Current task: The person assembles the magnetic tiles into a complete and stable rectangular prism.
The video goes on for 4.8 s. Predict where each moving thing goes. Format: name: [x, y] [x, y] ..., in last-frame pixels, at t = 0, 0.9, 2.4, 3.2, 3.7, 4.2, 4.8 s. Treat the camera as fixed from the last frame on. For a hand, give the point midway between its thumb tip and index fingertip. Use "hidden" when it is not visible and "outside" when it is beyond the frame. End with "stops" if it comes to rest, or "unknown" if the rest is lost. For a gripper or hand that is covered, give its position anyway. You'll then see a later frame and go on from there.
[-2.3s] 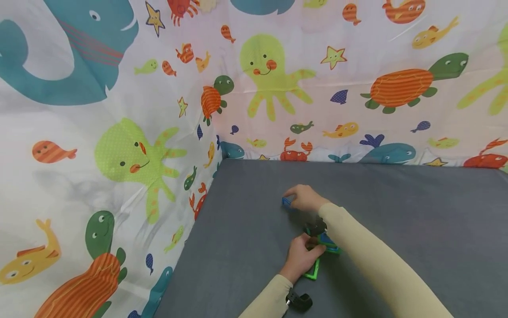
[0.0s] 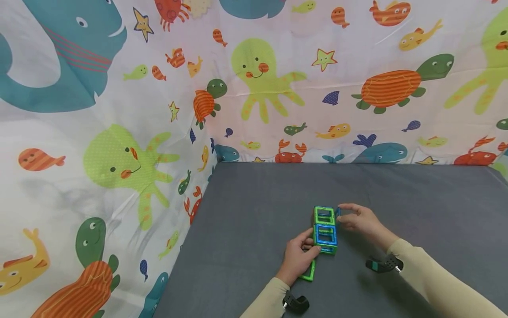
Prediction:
right hand: [338, 212] [334, 212] [332, 209] [334, 209] [337, 209] [341, 214] [341, 253]

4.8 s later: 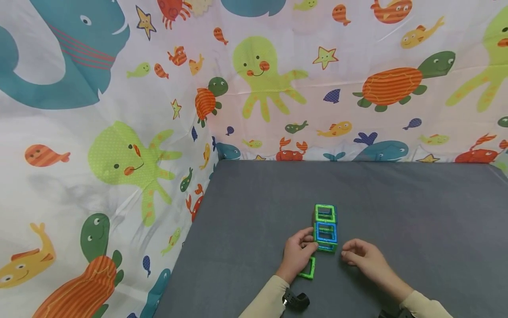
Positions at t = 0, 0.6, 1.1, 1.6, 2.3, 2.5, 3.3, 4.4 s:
green square magnetic tile: [306, 268] [306, 268] [306, 268] [302, 268] [302, 268] [302, 268] [308, 271] [351, 242]
left hand: [317, 233] [317, 234] [316, 233] [307, 227] [285, 220] [282, 219] [281, 218] [310, 232]
right hand: [342, 250] [320, 258] [315, 258] [314, 258] [313, 258] [313, 258] [314, 262] [352, 229]

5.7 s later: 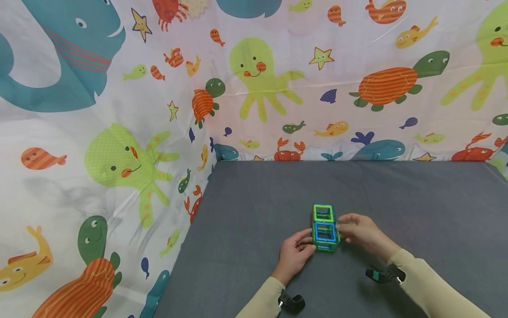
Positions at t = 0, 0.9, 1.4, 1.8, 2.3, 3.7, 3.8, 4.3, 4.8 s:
left hand: [315, 237] [316, 237] [310, 238] [316, 243] [313, 239] [304, 220] [303, 220] [306, 216] [307, 218]
right hand: [336, 224] [335, 224] [339, 206] [329, 201] [329, 201] [339, 223] [339, 223] [335, 222] [334, 222]

